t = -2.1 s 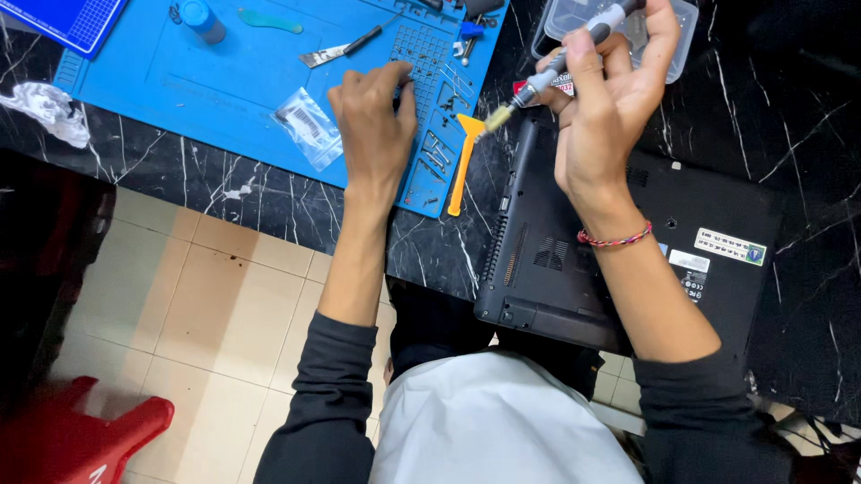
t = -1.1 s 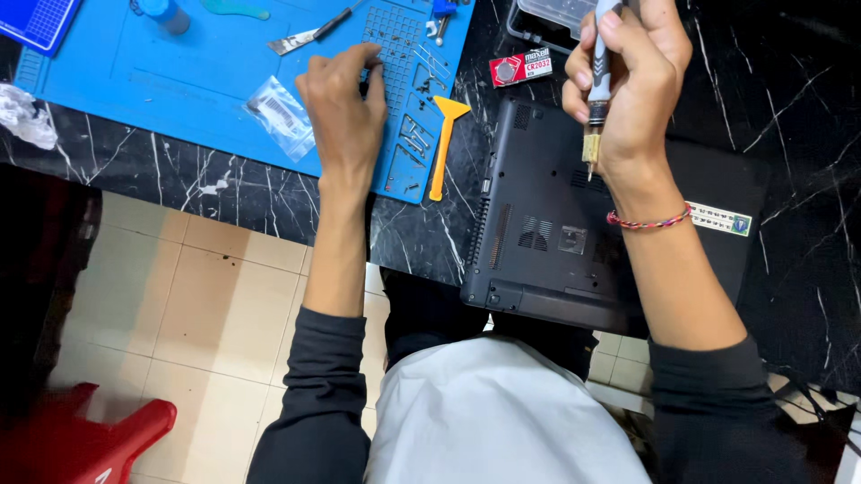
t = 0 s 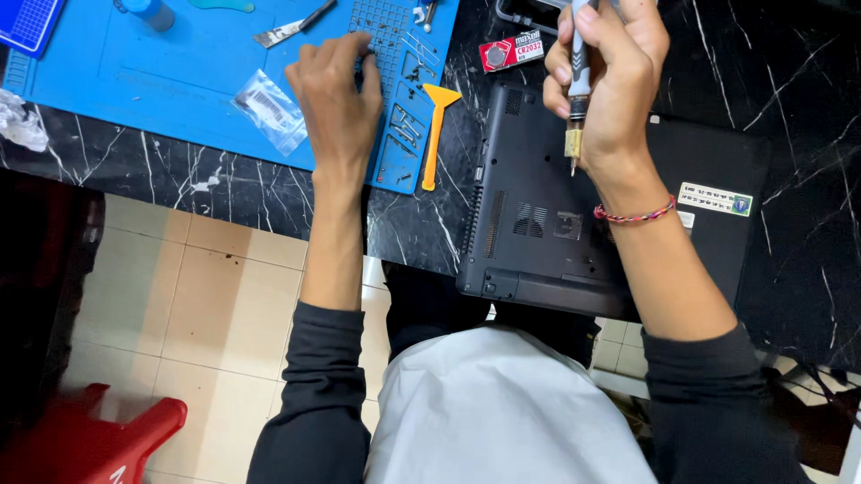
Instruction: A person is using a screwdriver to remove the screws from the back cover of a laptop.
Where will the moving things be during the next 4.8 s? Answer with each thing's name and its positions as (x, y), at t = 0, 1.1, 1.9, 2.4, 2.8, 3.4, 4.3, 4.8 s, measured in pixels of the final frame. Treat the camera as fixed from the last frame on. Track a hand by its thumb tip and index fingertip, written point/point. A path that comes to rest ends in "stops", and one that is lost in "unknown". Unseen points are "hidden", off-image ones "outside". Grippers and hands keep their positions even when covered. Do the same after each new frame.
grey and black precision screwdriver: (579, 74) (814, 277) outside outside outside outside outside outside
left hand: (366, 57)/(370, 42) (642, 312)/(655, 266) (703, 333)/(723, 289) (710, 326)/(714, 304) (698, 320)/(710, 301) (702, 322)/(706, 301) (671, 318)/(673, 296) (653, 327)/(635, 288)
right hand: (578, 14)/(580, 19) (835, 271)/outside outside outside outside outside outside (856, 320)/outside

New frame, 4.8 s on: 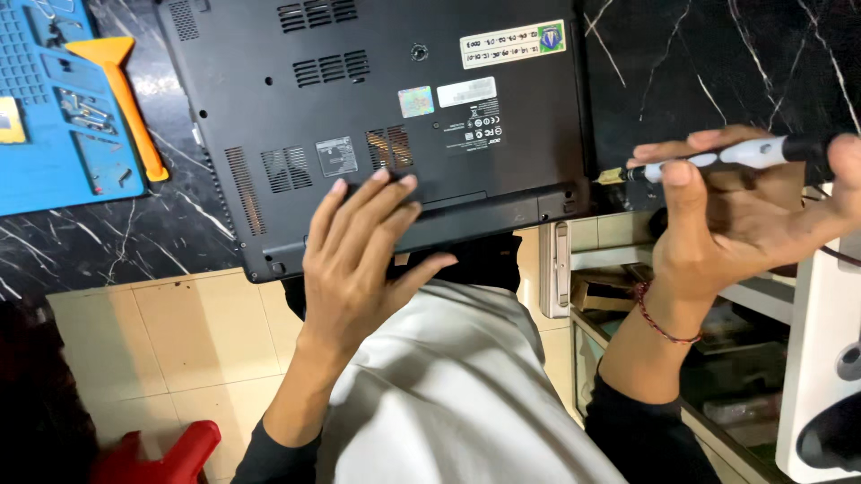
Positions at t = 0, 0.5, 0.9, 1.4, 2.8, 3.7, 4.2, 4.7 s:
grey and black precision screwdriver: (713, 161) (690, 154) (687, 158) (727, 157) (736, 174) (723, 179) (723, 170) (726, 159)
left hand: (457, 250)/(417, 213) (411, 253)/(358, 224) (422, 241)/(386, 220) (454, 237)/(391, 211) (500, 222)/(467, 189) (584, 235)/(553, 164) (558, 217)/(521, 169) (560, 217)/(522, 167)
right hand: (684, 153)/(829, 149) (692, 140)/(713, 146) (691, 145)/(731, 142) (707, 149)/(857, 149) (702, 169)/(826, 169) (662, 224)/(814, 179) (742, 179)/(826, 156) (707, 184)/(832, 143)

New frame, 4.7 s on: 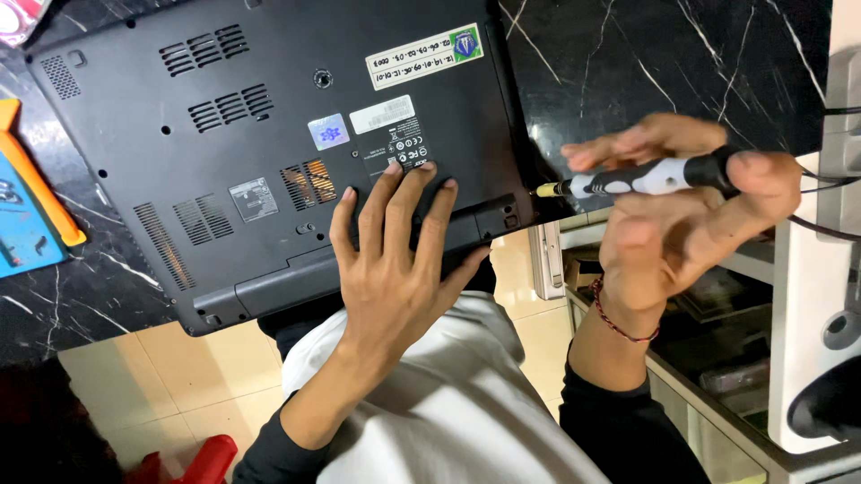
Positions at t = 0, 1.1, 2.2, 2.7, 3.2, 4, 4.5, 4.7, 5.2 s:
grey and black precision screwdriver: (638, 179) (640, 172) (637, 173) (636, 172) (631, 160) (569, 160) (525, 155) (378, 185) (180, 212)
tiny laptop screw: hidden hidden hidden hidden hidden (433, 232) (385, 224) (277, 266) (58, 343)
left hand: (490, 241)/(447, 189) (486, 242)/(448, 190) (481, 242)/(448, 191) (511, 298)/(505, 275) (487, 250)/(475, 232) (406, 261)/(381, 248) (259, 287)/(206, 272) (247, 314)/(180, 306) (79, 344)/(41, 360)
right hand: (627, 203)/(738, 163) (682, 197)/(765, 142) (628, 180)/(744, 155) (654, 181)/(753, 143) (640, 159)/(772, 120) (587, 164)/(729, 89) (550, 162)/(717, 74) (379, 188)/(506, 93) (159, 206)/(217, 110)

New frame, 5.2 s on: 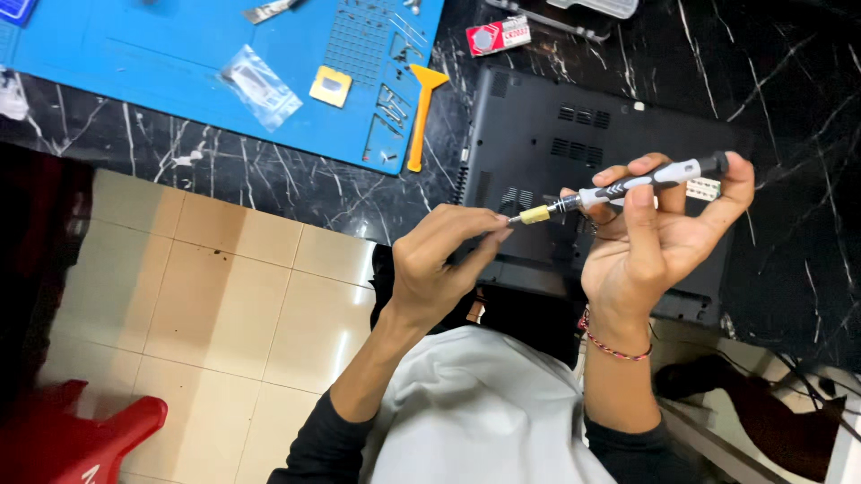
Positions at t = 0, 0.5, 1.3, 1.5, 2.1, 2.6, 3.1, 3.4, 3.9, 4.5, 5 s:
grey and black precision screwdriver: (622, 191) (567, 75) outside outside outside (565, 97) (515, 203) (510, 202) (497, 221) (507, 218) (497, 219)
left hand: (504, 229)/(500, 224) (374, 69)/(380, 56) (370, 37)/(367, 26) (361, 46)/(375, 13) (364, 57)/(379, 25) (464, 166)/(475, 154) (407, 207)/(453, 175) stops
right hand: (642, 183)/(727, 159) (579, 59)/(677, 20) outside outside outside (565, 93)/(640, 37) (511, 206)/(565, 178) (507, 206)/(557, 177) (499, 231)/(540, 214) (502, 230)/(560, 208) (491, 231)/(542, 209)

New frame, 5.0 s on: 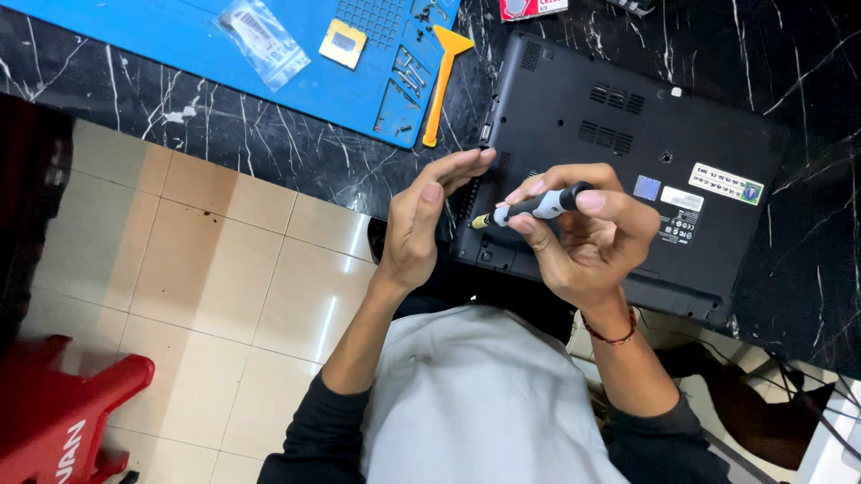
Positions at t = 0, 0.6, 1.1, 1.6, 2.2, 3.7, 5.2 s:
grey and black precision screwdriver: (530, 208) (520, 216) (529, 200) (517, 215) (546, 191) (519, 223) (546, 171)
right hand: (519, 220)/(586, 203) (524, 228)/(569, 213) (518, 209)/(584, 179) (517, 231)/(566, 207) (555, 196)/(614, 166) (524, 249)/(576, 225) (555, 167)/(623, 117)

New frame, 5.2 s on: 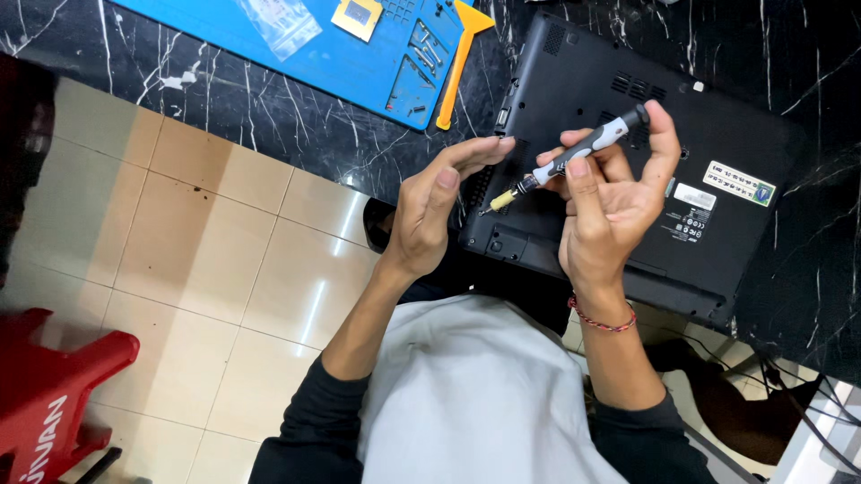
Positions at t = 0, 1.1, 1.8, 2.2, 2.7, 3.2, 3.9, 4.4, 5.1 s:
grey and black precision screwdriver: (565, 160) (539, 223) (556, 192) (570, 167) (571, 162) (546, 210) (569, 176) (574, 163) (570, 180)
right hand: (576, 157)/(650, 108) (521, 231)/(590, 229) (566, 199)/(632, 169) (579, 166)/(655, 126) (585, 158)/(658, 115) (543, 222)/(613, 217) (577, 187)/(648, 142) (587, 154)/(665, 110) (570, 185)/(649, 151)

